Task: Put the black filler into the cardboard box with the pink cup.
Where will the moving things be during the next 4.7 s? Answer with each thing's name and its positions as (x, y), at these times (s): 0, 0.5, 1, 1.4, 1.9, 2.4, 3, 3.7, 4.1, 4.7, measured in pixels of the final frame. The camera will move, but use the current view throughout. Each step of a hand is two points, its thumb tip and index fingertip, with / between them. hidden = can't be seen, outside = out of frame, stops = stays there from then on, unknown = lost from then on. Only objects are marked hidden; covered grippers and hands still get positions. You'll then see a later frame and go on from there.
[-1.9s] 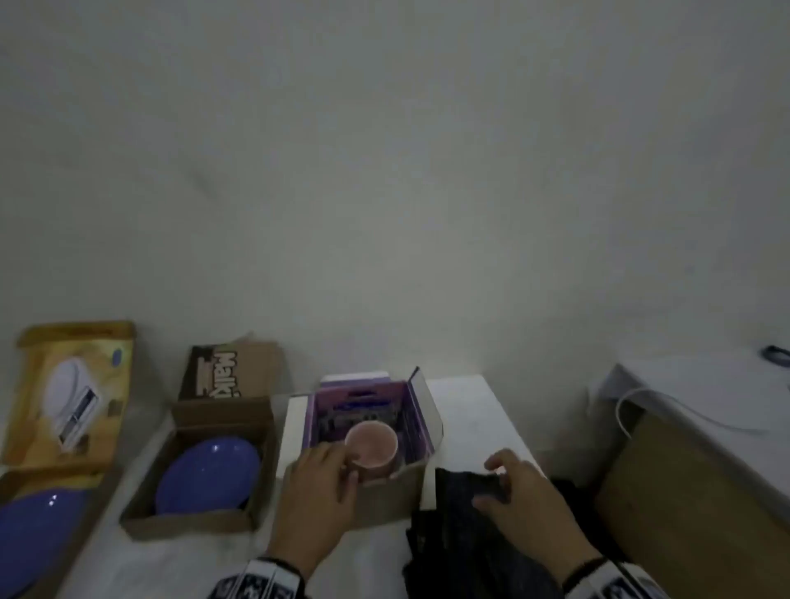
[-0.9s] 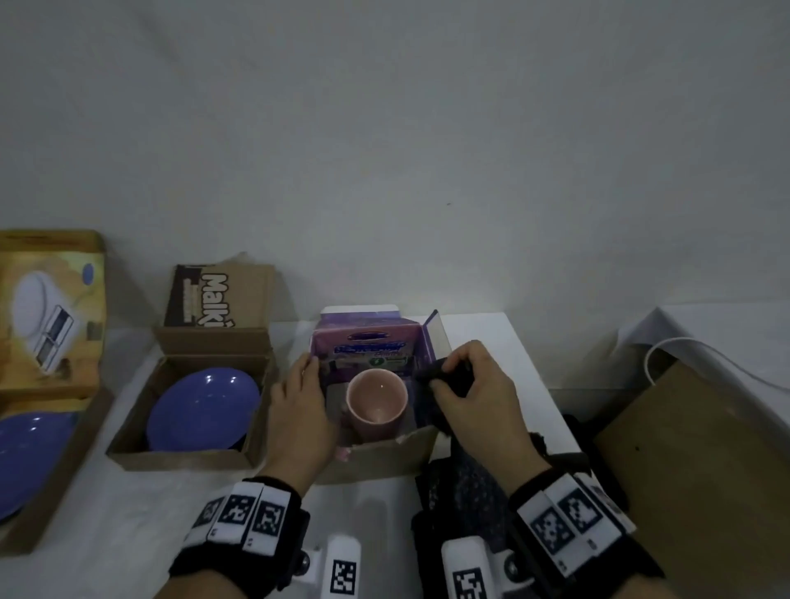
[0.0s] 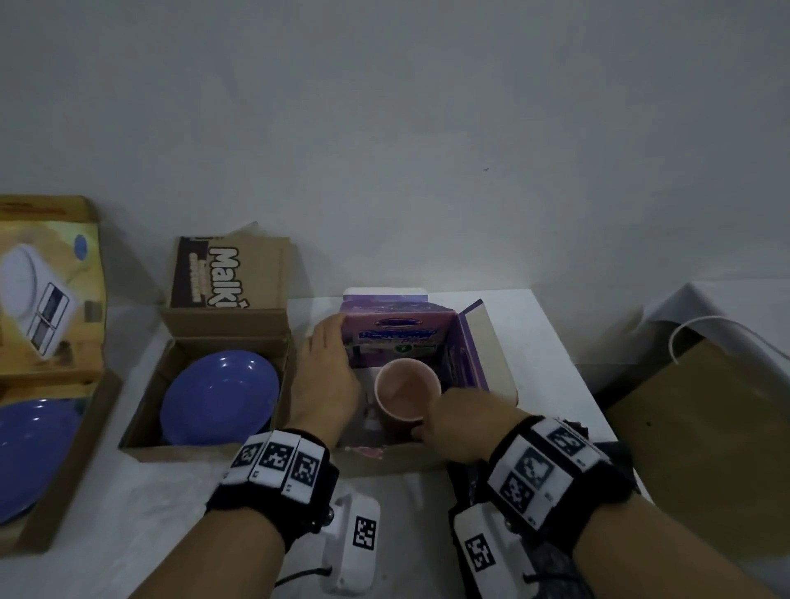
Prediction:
black filler sheet: (466, 403) (449, 406) stops
black filler sheet: hidden (495, 498) (526, 503) (539, 498) (521, 293) (374, 404) (354, 419) (364, 427) stops
black filler sheet: hidden hidden hidden hidden (578, 492) (578, 492) (578, 492) (578, 492) (578, 492) (544, 497)
left hand: (338, 361)/(348, 314) (345, 357)/(351, 311) (339, 364)/(341, 315) (336, 368)/(349, 324) (340, 352)/(355, 329) (333, 344)/(352, 323) (333, 345)/(352, 323) (334, 349)/(344, 313) (338, 360)/(348, 317) (335, 362)/(349, 323)
right hand: (419, 425)/(434, 422) (463, 384)/(457, 358) (527, 484)/(528, 436) (526, 461)/(549, 459) (524, 346)/(546, 311) (360, 443)/(346, 442) (358, 439)/(350, 429) (443, 362)/(443, 348) (521, 400)/(519, 402) (548, 435)/(563, 448)

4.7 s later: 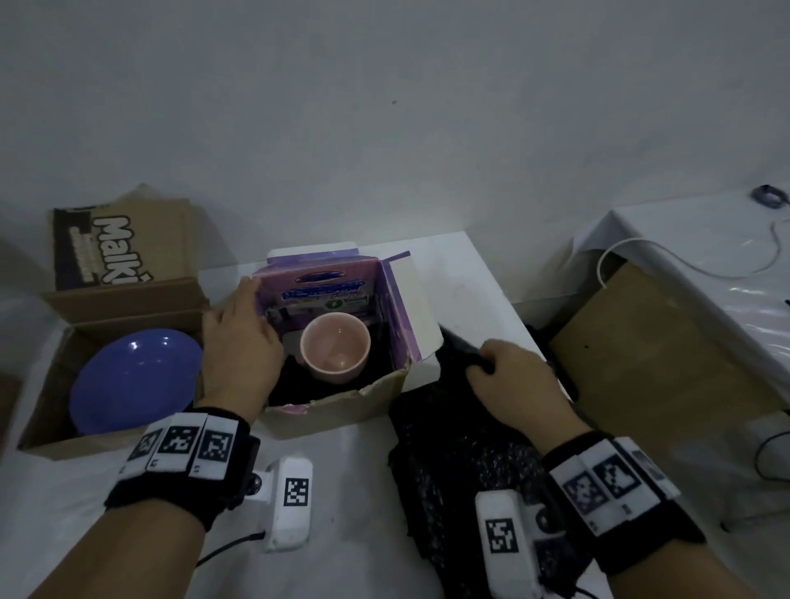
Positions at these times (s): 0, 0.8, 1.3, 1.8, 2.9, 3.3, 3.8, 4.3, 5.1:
black filler sheet: (467, 420) (343, 346) (354, 345) (351, 366) (356, 383) stops
black filler sheet: hidden (382, 426) (382, 426) (382, 426) (382, 426) (454, 451) (462, 446) (477, 272) (327, 282)
left hand: (254, 325)/(264, 283) (253, 321)/(263, 282) (252, 323)/(261, 280) (256, 319)/(262, 280) (255, 326)/(255, 277) (255, 331)/(251, 279) (250, 331)/(252, 280) (250, 332)/(262, 280) (254, 330)/(247, 270)
right hand: (470, 364)/(483, 373) (329, 396)/(339, 376) (323, 401)/(371, 403) (341, 384)/(364, 396) (390, 330)/(392, 306) (454, 452)/(440, 395) (450, 422)/(462, 399) (520, 233)/(502, 192) (356, 333)/(356, 323)

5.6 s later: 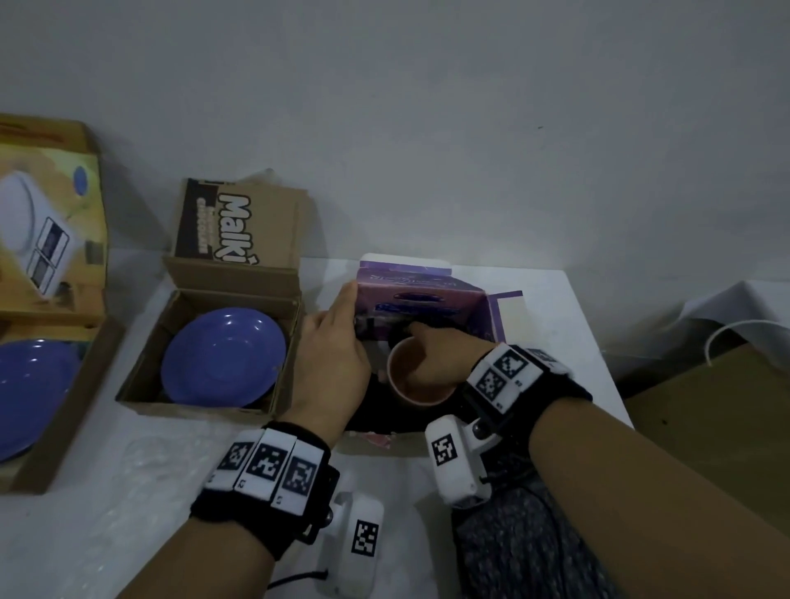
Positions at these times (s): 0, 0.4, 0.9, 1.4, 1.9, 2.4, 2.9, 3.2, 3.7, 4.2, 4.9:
black filler sheet: (413, 331) (429, 331) (452, 335) (452, 335) hidden hidden hidden hidden hidden hidden hidden
black filler sheet: (518, 543) (518, 543) (518, 543) (543, 548) (439, 427) (445, 296) (406, 303) (373, 320) (376, 333) stops
black filler sheet: hidden hidden hidden hidden (530, 553) (530, 553) (530, 553) (530, 553) (530, 553) (530, 553) (561, 555)
left hand: (346, 336)/(349, 276) (345, 335)/(354, 274) (347, 337)/(356, 283) (348, 336)/(360, 283) (354, 328)/(365, 279) (347, 311)/(358, 282) (339, 307)/(355, 282) (340, 308)/(356, 284) (344, 313)/(357, 283) (347, 313)/(359, 282) (345, 324)/(363, 291)
right hand: (405, 383)/(408, 346) (423, 426)/(408, 332) (509, 376)/(532, 393) (547, 519)/(548, 510) (449, 442)/(469, 333) (514, 291)/(489, 251) (368, 326)/(375, 303) (378, 334)/(354, 323) (362, 354)/(367, 367) (490, 335)/(494, 313) (524, 540)/(522, 480)

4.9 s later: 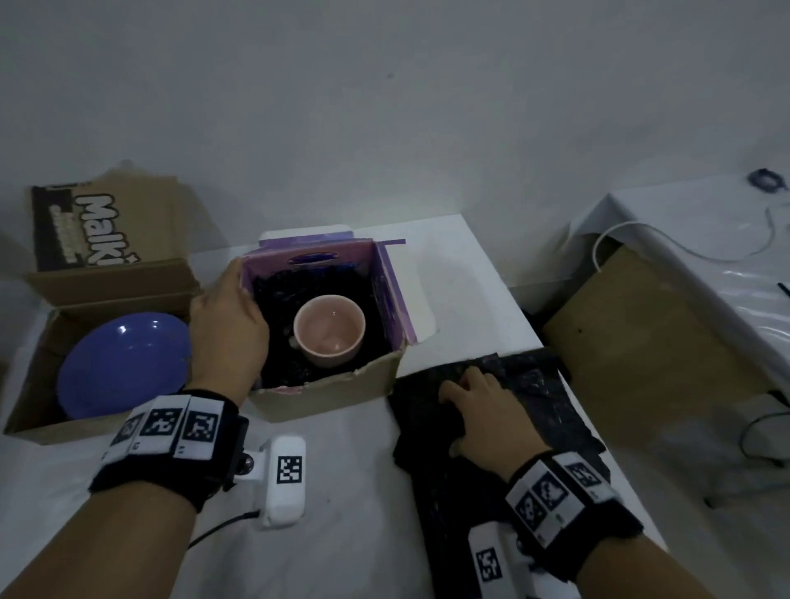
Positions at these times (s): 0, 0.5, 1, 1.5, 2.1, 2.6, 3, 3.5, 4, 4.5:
black filler sheet: (463, 438) (491, 302) (351, 306) (339, 327) (366, 312) (359, 288) (364, 307) (370, 329) (375, 350) (369, 350)
right hand: (450, 446)/(442, 398) (522, 268)/(534, 247) (334, 386)/(359, 380) (347, 346)/(347, 295) (326, 374)/(333, 338) (337, 340)/(347, 327) (285, 344)/(297, 328) (303, 339)/(288, 302) (299, 299)/(350, 293) (312, 270)/(346, 282)

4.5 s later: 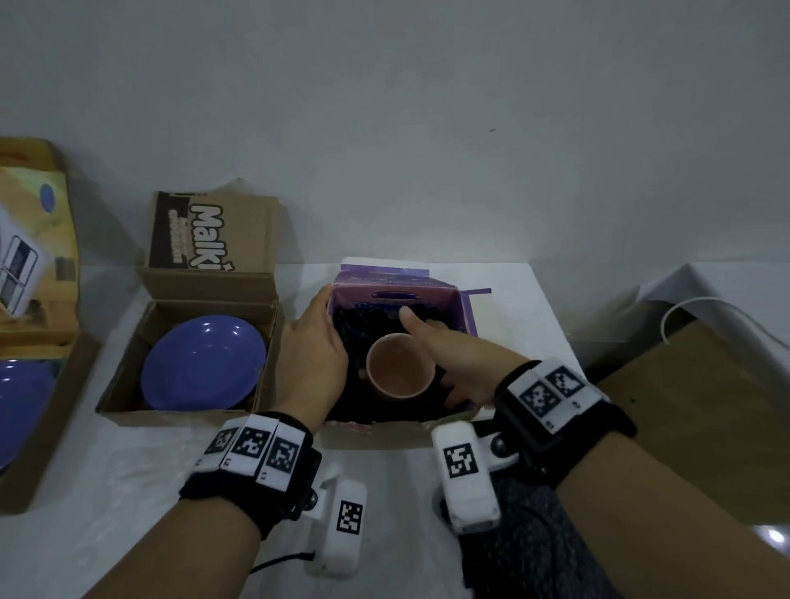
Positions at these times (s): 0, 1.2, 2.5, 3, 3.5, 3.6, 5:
black filler sheet: (438, 395) (447, 381) hidden hidden hidden hidden hidden
black filler sheet: (525, 537) (563, 490) (424, 349) (416, 356) (403, 354) (395, 355) (404, 359)
left hand: (327, 318)/(341, 281) (328, 319)/(336, 288) (336, 303)/(338, 291) (355, 336)/(341, 301) (337, 343)/(334, 300) (337, 343)/(334, 305) (326, 348)/(350, 311)
right hand: (399, 308)/(420, 321) (561, 387)/(555, 372) (361, 361)/(357, 339) (490, 319)/(495, 348) (449, 337)/(446, 307) (421, 359)/(423, 327) (471, 343)/(442, 313)

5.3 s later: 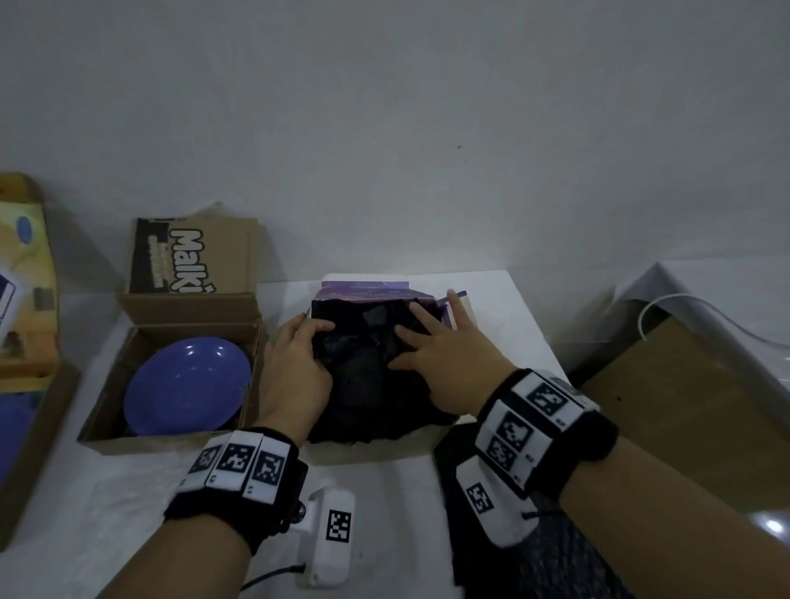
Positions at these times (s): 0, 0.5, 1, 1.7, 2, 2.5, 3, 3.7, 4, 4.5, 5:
black filler sheet: (374, 371) (370, 372) (358, 368) (366, 379) (386, 370) (376, 361) (377, 361) (389, 370) (386, 371) (391, 368) (386, 376)
left hand: (308, 366)/(331, 325) (311, 363)/(328, 318) (310, 359)/(327, 313) (314, 350)/(323, 308) (347, 338)/(347, 317) (428, 396)/(423, 345) (433, 369)/(403, 323) (388, 427)/(387, 322) (382, 425)/(387, 326) (421, 418)/(393, 322) (338, 343)/(340, 301)
right hand: (416, 377)/(383, 359) (407, 387)/(385, 335) (351, 411)/(353, 341) (402, 404)/(361, 333) (405, 356)/(405, 294) (443, 343)/(459, 313) (445, 343)/(458, 314) (439, 343)/(449, 317) (437, 343)/(448, 318) (467, 345)/(468, 348) (481, 483)/(496, 465)

